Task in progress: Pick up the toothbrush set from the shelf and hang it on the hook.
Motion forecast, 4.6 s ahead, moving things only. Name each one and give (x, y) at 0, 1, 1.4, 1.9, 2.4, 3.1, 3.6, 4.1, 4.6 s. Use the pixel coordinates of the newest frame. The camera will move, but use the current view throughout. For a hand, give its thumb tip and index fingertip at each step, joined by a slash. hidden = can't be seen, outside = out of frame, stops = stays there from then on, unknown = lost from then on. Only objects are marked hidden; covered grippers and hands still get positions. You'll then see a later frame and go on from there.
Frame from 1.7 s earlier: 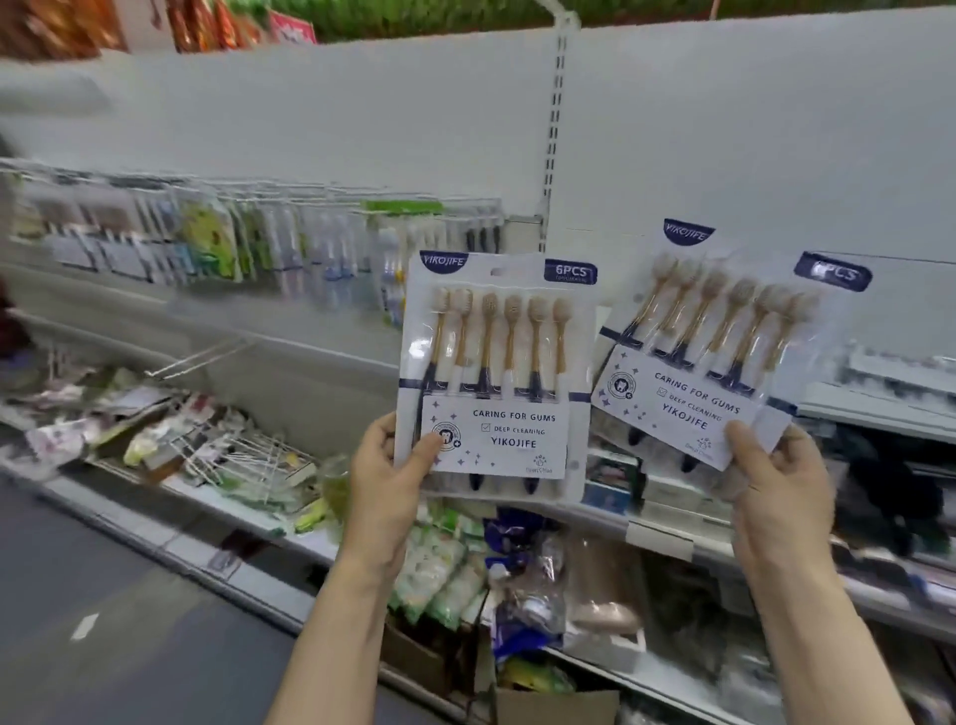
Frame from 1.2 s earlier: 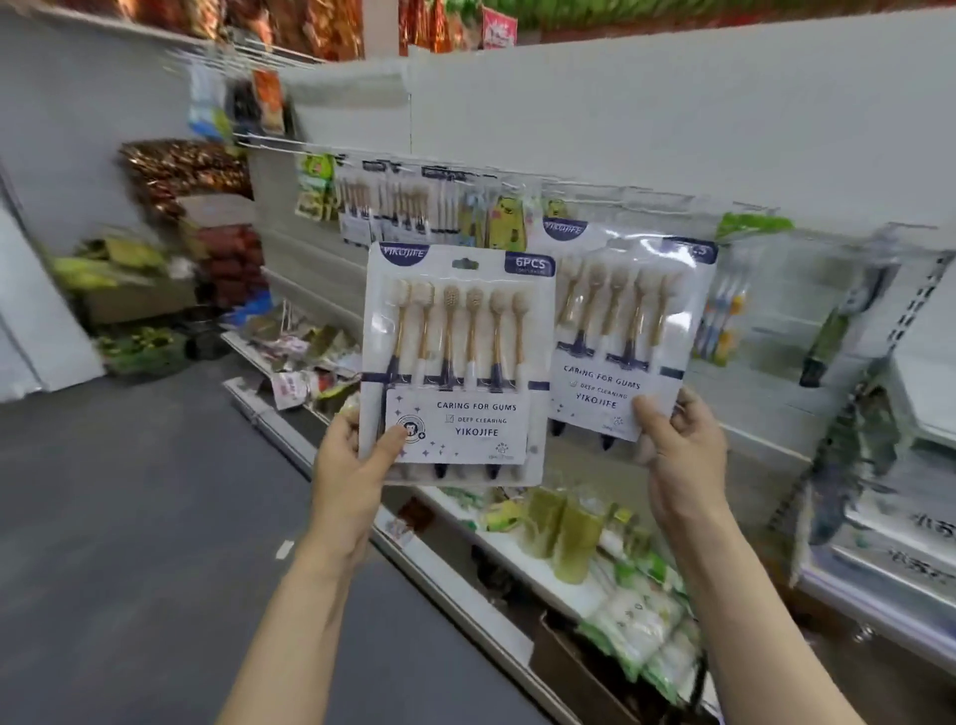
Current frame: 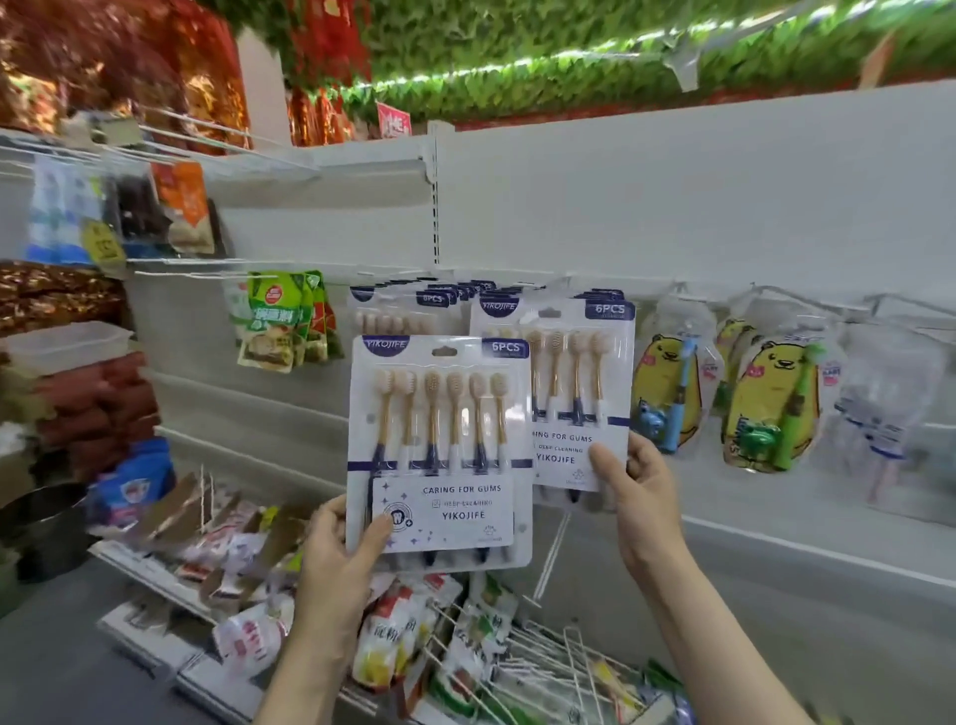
six-piece toothbrush pack: (439, 453) (421, 405) (418, 403) (373, 392) (302, 354) (309, 338) (327, 334) (335, 344) (363, 362)
six-piece toothbrush pack: (550, 395) (545, 384) (548, 375) (549, 376) (534, 371) stops
left hand: (391, 515)/(375, 498) (401, 465)/(391, 446) (398, 465)/(389, 446) (382, 455)/(379, 438) (349, 426)/(348, 411) (365, 400)/(363, 389) (378, 394)/(373, 381) (378, 416)/(375, 409) (511, 555)/(516, 498)
right hand: (592, 450)/(602, 432) (572, 427)/(584, 411) (571, 417)/(584, 404) (573, 408)/(614, 403) (420, 326)/(440, 324) (418, 323)/(436, 321) (429, 323)/(453, 323) (417, 374)/(464, 368) (595, 585)/(613, 543)

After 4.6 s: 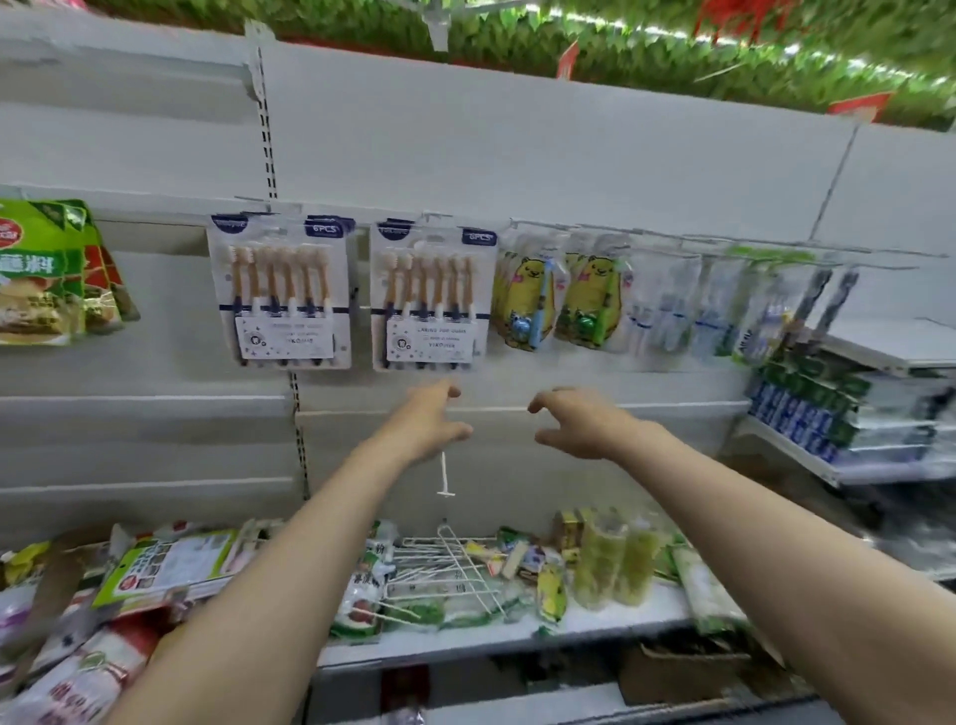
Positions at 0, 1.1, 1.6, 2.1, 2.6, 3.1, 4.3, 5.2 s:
left hand: (473, 431)/(457, 394) outside outside outside outside outside outside outside
right hand: (534, 432)/(533, 406) outside outside outside outside outside outside outside

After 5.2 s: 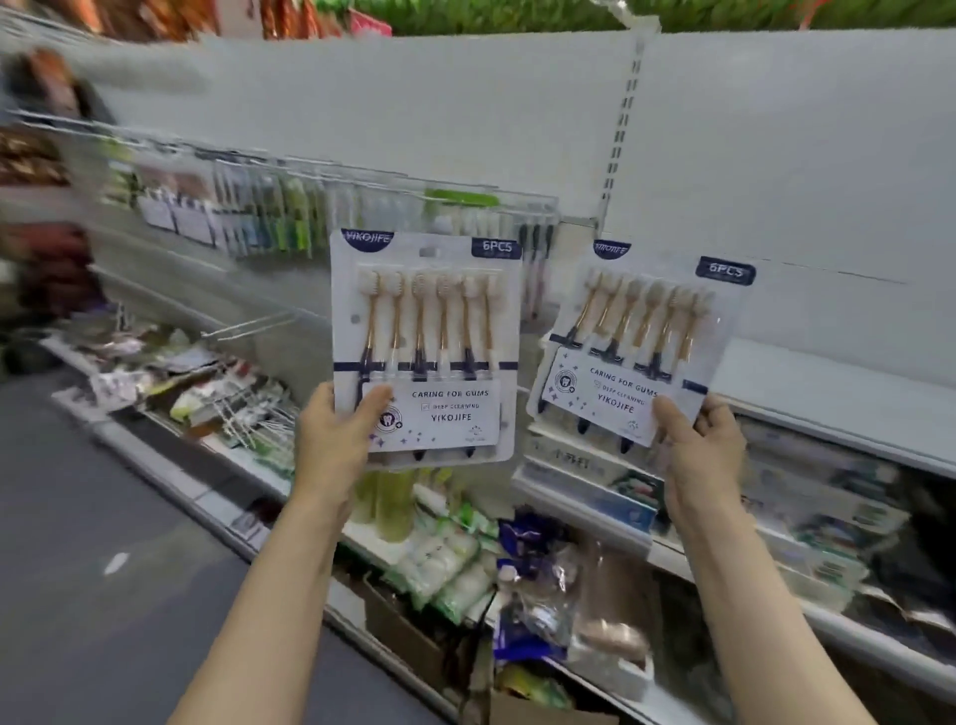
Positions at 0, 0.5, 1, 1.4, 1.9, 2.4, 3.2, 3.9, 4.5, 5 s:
six-piece toothbrush pack: (427, 348) (144, 305) (58, 228) (47, 229) (80, 209) (116, 208) (149, 198) (164, 199) (150, 192) (161, 193)
six-piece toothbrush pack: (635, 353) (287, 285) (153, 210) (116, 210) (128, 189) (163, 192) (136, 136) (136, 136) hidden hidden
left hand: (394, 384)/(379, 386) (86, 332)/(84, 327) (1, 240)/outside outside (15, 203)/(19, 201) (60, 202)/(61, 198) (105, 195)/(112, 194) (120, 194)/(126, 188) (122, 158)/(137, 121) (132, 168)/(150, 138)
right hand: (659, 400)/(672, 389) (302, 318)/(314, 310) (164, 237)/(174, 231) (117, 225)/(133, 221) (123, 201)/(132, 198) (156, 205)/(167, 203) (118, 171)/(145, 150) (139, 180)/(160, 155) (132, 163)/(147, 127) (133, 166)/(151, 136)

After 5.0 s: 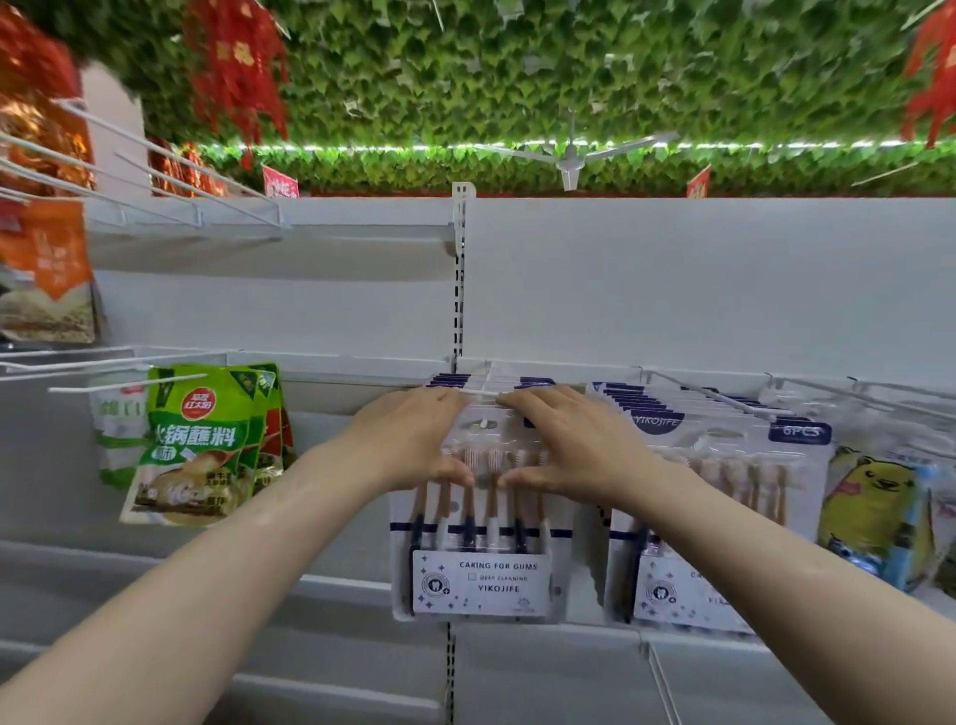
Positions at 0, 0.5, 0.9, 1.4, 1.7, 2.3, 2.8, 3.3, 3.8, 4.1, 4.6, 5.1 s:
six-piece toothbrush pack: (717, 523) (717, 523) (717, 523) (717, 523) (717, 523) (708, 522) (695, 516) (696, 511) (708, 519) (710, 521) (712, 505) (704, 524)
left hand: (481, 483)/(478, 392) (473, 484)/(480, 391) (471, 466)/(490, 375) (478, 415)/(485, 340) (536, 350)/(542, 280) (718, 474)/(696, 383) (708, 472)/(698, 397) (709, 474)/(690, 382) (742, 481)/(723, 388) (744, 469)/(714, 382) (755, 493)/(732, 386) (736, 484)/(702, 393)
right hand: (493, 479)/(497, 389) (493, 484)/(501, 379) (492, 477)/(492, 371) (507, 426)/(509, 342) (649, 326)/(639, 275) (742, 459)/(704, 393) (721, 454)/(690, 387) (729, 453)/(692, 386) (751, 444)/(700, 390) (754, 440)/(710, 381) (763, 466)/(717, 388) (747, 466)/(705, 391)

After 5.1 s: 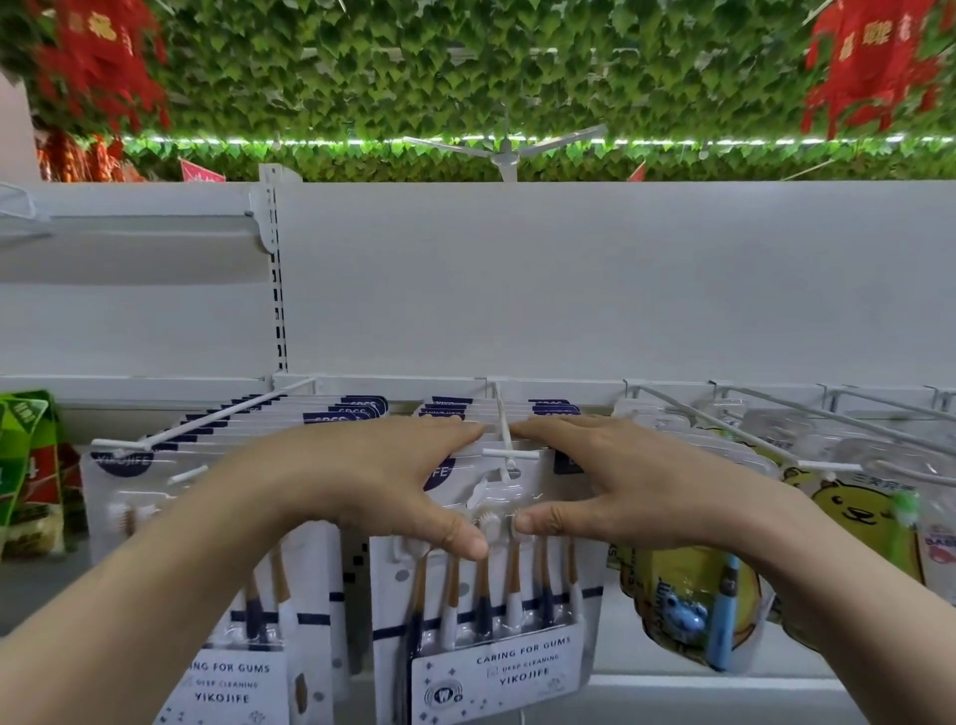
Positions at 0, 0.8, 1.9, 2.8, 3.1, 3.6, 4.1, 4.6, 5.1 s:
six-piece toothbrush pack: (488, 586) (512, 576) stops
left hand: (493, 546)/(498, 416) (136, 384)/(184, 327) (138, 418)/(169, 354) (730, 443)/(701, 420) (722, 451)/(709, 447) (699, 396)/(684, 395) (666, 425)/(657, 420) (698, 430)/(682, 426) (707, 414)/(687, 412)
right hand: (509, 520)/(495, 415) (360, 382)/(342, 304) (234, 474)/(270, 376) (801, 452)/(773, 425) (758, 461)/(742, 445) (727, 407)/(718, 403) (692, 427)/(689, 420) (717, 437)/(711, 431) (720, 431)/(708, 424)

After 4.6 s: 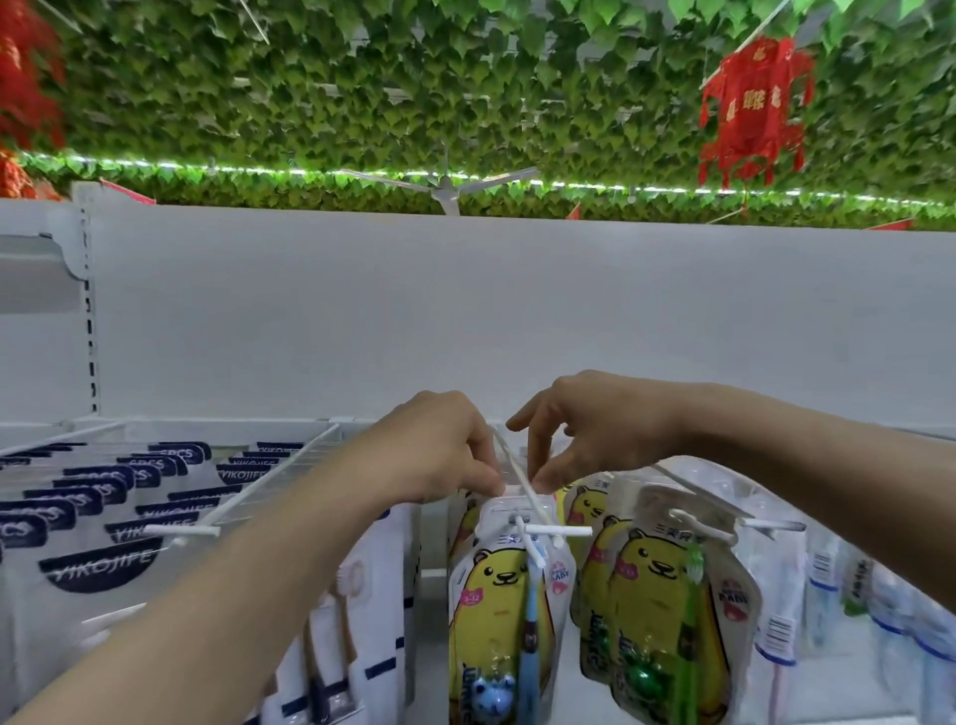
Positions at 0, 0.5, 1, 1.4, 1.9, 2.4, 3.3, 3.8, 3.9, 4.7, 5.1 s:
left hand: (507, 479)/(497, 474) (509, 462)/(494, 459) (509, 507)/(500, 505) (510, 418)/(507, 412) (609, 450)/(602, 439) (585, 453)/(582, 446) (617, 478)/(610, 473) (668, 477)/(636, 481) (681, 501)/(655, 500) (643, 481)/(625, 469) (442, 383)/(433, 363)
right hand: (522, 487)/(523, 479) (519, 481)/(515, 472) (525, 512)/(534, 505) (561, 450)/(551, 435) (637, 457)/(630, 446) (612, 457)/(611, 448) (642, 479)/(643, 472) (702, 476)/(693, 475) (742, 501)/(713, 497) (696, 483)/(681, 473) (555, 387)/(549, 377)

